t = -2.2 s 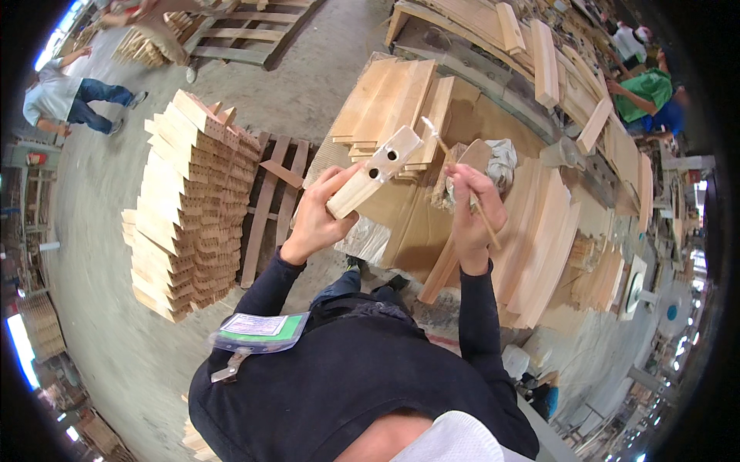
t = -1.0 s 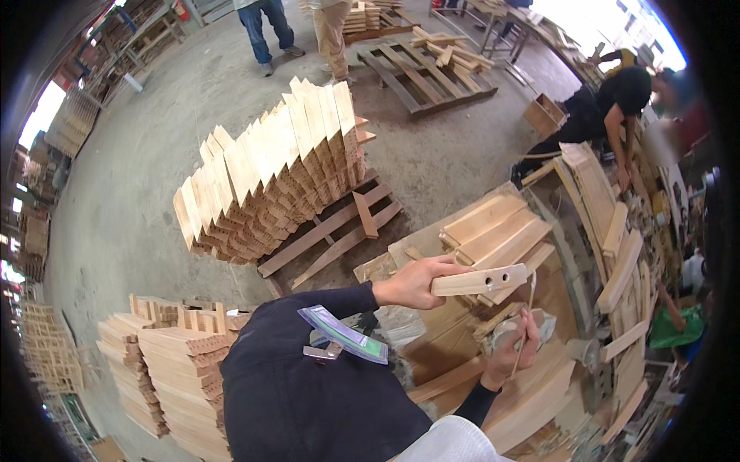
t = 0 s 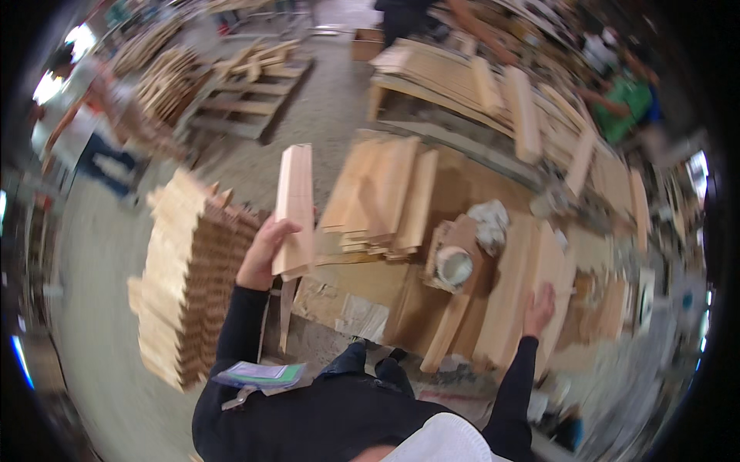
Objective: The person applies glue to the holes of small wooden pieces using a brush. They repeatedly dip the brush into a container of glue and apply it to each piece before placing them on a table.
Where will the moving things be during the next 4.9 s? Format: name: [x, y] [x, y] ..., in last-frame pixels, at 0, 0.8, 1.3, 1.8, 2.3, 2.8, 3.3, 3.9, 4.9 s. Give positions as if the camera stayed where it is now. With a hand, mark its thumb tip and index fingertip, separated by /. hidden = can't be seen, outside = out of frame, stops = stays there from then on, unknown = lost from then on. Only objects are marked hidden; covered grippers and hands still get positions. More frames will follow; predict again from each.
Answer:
short wooden block with two holes: [295, 210] [478, 80] [491, 85] [491, 85] [491, 85] [491, 85] [476, 77] [457, 70] [461, 73]
thin glue brush: [536, 295] [542, 310] [542, 313] [542, 309] [542, 307] [541, 308] [540, 307] [541, 307] [541, 298]
long wooden rail with end holes: [520, 113] [520, 113] [520, 113] [523, 116] [477, 67] [472, 78] [464, 71] [444, 67] [452, 80]
left hand: [297, 229]/[308, 208] [483, 86]/[476, 90] [528, 114]/[512, 87] [533, 134]/[508, 118] [484, 90]/[465, 78] [488, 118]/[462, 83] [460, 103]/[465, 79] [440, 92]/[433, 73] [400, 244]/[419, 226]
right hand: [533, 294]/[547, 284] [527, 304]/[542, 293] [527, 308]/[542, 296] [526, 305]/[542, 293] [526, 304]/[542, 292] [523, 304]/[541, 292] [523, 304]/[541, 292] [524, 304]/[542, 291] [525, 295]/[541, 284]

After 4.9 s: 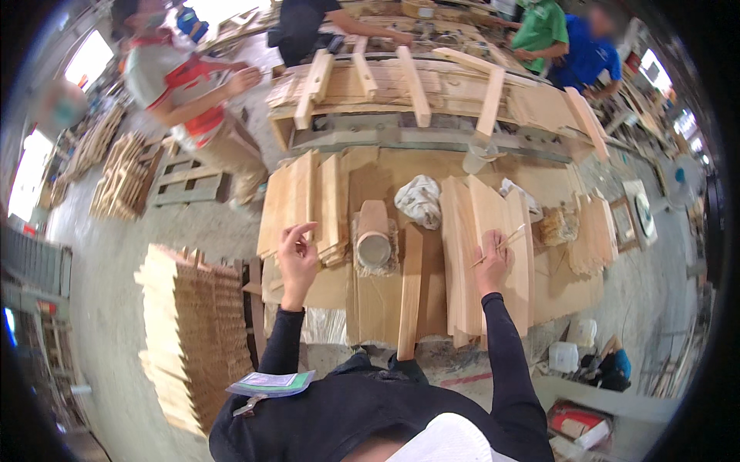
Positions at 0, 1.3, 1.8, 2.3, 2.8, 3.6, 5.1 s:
thin glue brush: [498, 246] [493, 236] [491, 236] [492, 236] [494, 240] [530, 259] [450, 325]
long wooden rail with end holes: [519, 256] [519, 256] [519, 256] [519, 256] [519, 256] [516, 243] [373, 327]
left hand: [308, 248]/[315, 226] [307, 347]/[309, 342] [311, 354]/[311, 353] [306, 356]/[307, 355] [305, 354]/[305, 353] [316, 358]/[314, 357] [353, 348]/[367, 269]
right hand: [479, 250]/[492, 232] [476, 242]/[487, 224] [476, 242]/[487, 224] [474, 243]/[486, 224] [477, 245]/[489, 226] [509, 249]/[524, 247] [424, 329]/[415, 299]

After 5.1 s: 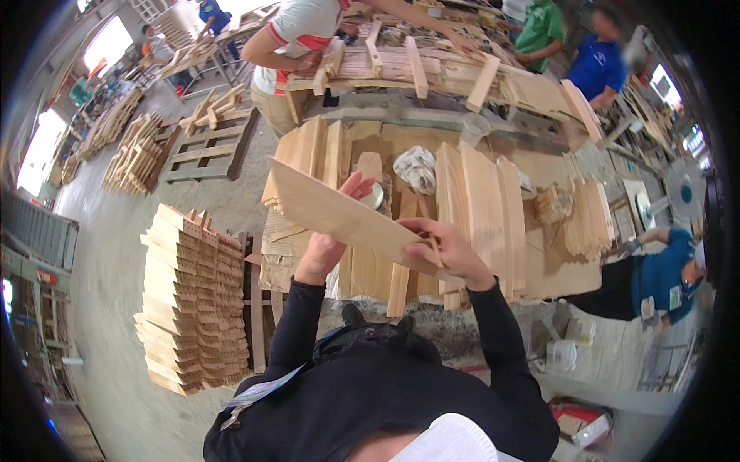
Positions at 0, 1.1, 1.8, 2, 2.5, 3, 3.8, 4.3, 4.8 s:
thin glue brush: [436, 249] [403, 195] [402, 210] [404, 211] [409, 207] [388, 185] [382, 205] [379, 230] [383, 214]
long wooden rail with end holes: [358, 225] [279, 242] [280, 241] [282, 239] [292, 238] [309, 225] [316, 234] stops
left hand: [336, 231]/[359, 178] [278, 261]/[299, 239] [277, 256]/[299, 241] [280, 253]/[300, 240] [295, 245]/[309, 242] [310, 237]/[327, 234] [327, 250]/[333, 237] [327, 249]/[333, 235] [332, 255]/[337, 239]
right hand: [409, 247]/[403, 223] [394, 193]/[396, 198] [404, 208]/[401, 206] [407, 210]/[405, 209] [412, 205]/[410, 204] [404, 180]/[399, 183] [391, 205]/[393, 205] [393, 223]/[400, 231] [397, 206]/[402, 215]

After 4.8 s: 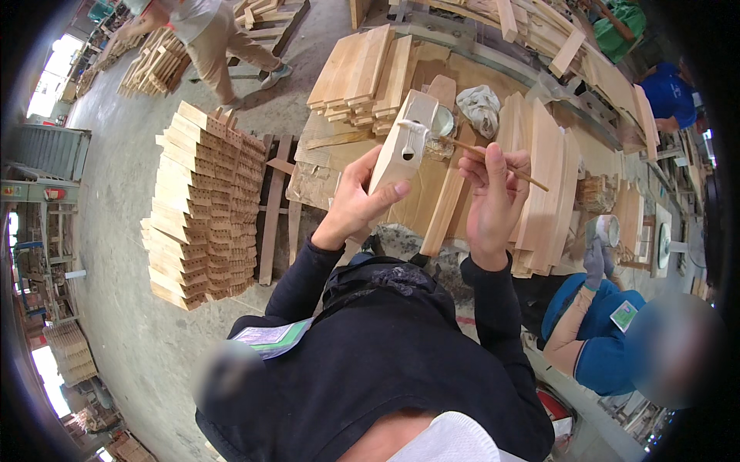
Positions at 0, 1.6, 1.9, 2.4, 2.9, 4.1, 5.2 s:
thin glue brush: [476, 152] [488, 121] [487, 160] [482, 122] [516, 108] [518, 88] [521, 92]
long wooden rail with end holes: [397, 156] [410, 162] [401, 151] [405, 150] [395, 143] [400, 141] [402, 142]
left hand: [409, 185]/[407, 165] [418, 195]/[412, 165] [412, 178]/[411, 155] [418, 180]/[411, 150] [415, 171]/[405, 145] [419, 168]/[408, 145] [414, 173]/[409, 146]
right hand: [497, 150]/[495, 161] [511, 120]/[512, 135] [504, 147]/[504, 165] [505, 116]/[504, 131] [531, 100]/[529, 105] [486, 76]/[500, 85] [504, 74]/[522, 84]

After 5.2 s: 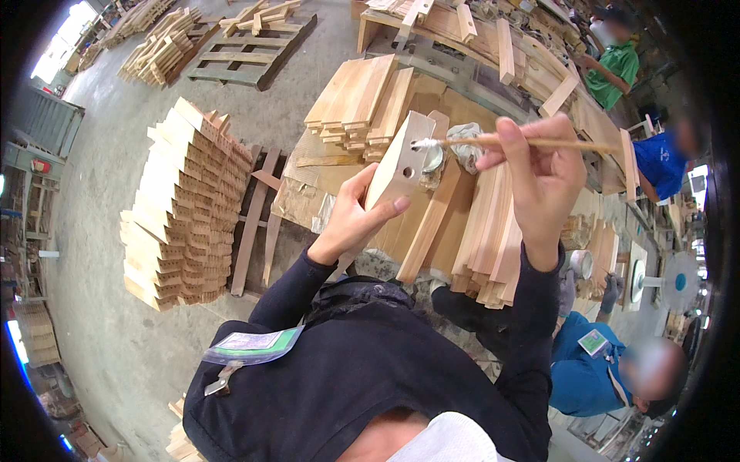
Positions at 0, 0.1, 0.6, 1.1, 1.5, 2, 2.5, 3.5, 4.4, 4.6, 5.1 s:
thin glue brush: [516, 142] [517, 151] [478, 150] [479, 148] [467, 134] [451, 158] [454, 174] hidden [528, 74] [527, 115] [501, 204]
long wooden rail with end holes: [398, 173] [394, 175] [394, 181] [393, 177] [338, 158] [307, 140] [370, 101] [513, 54] [499, 43] stops
left hand: [407, 203]/[403, 177] [402, 205]/[402, 181] [401, 214]/[399, 187] [393, 209]/[396, 186] [334, 160]/[350, 150] [248, 97]/[283, 93] [309, 68]/[339, 71] [283, 177]/[281, 169] [291, 163]/[290, 154] [300, 147]/[300, 136] [283, 141]/[288, 131]
right hand: [504, 126]/[518, 135] [525, 134]/[535, 144] [496, 156]/[494, 155] [489, 155]/[502, 155] [470, 142]/[480, 141] [442, 165]/[439, 154] [423, 198]/[427, 159] [502, 71]/[515, 80] [497, 72]/[507, 75] [500, 108]/[504, 105] [483, 186]/[481, 191]

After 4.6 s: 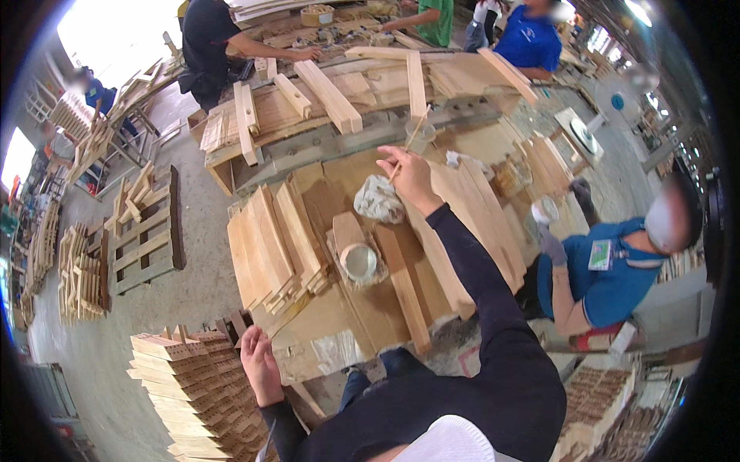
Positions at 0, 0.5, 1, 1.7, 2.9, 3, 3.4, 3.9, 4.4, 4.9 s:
thin glue brush: [408, 146] [450, 249] [433, 264] [401, 282] [465, 284] [463, 278] [427, 278] [356, 264] [318, 249] [360, 240]
glue cup with cardboard handle: [356, 255] [356, 255] [356, 255] [356, 255] [355, 253] [346, 257] [274, 264] [253, 262] [238, 249] [233, 214]
flat wooden stirring stick: [288, 316] [288, 316] [288, 316] [297, 314] [418, 260] [411, 259] [369, 262] [291, 276] [285, 272] hidden
left hand: [262, 339]/[254, 330] [247, 348]/[243, 338] [289, 331]/[282, 319] [305, 331]/[310, 333] [338, 238]/[335, 232] [320, 238]/[322, 230] [217, 245]/[234, 223] [176, 242]/[207, 210] [156, 215]/[192, 191] [141, 184]/[181, 151]
right hand: [382, 161]/[383, 154] [424, 250]/[425, 251] [415, 274]/[409, 265] [375, 306]/[375, 286] [434, 288]/[440, 271] [428, 288]/[434, 272] [401, 295]/[393, 273] [359, 292]/[323, 278] [349, 284]/[321, 271] [352, 259]/[345, 250]

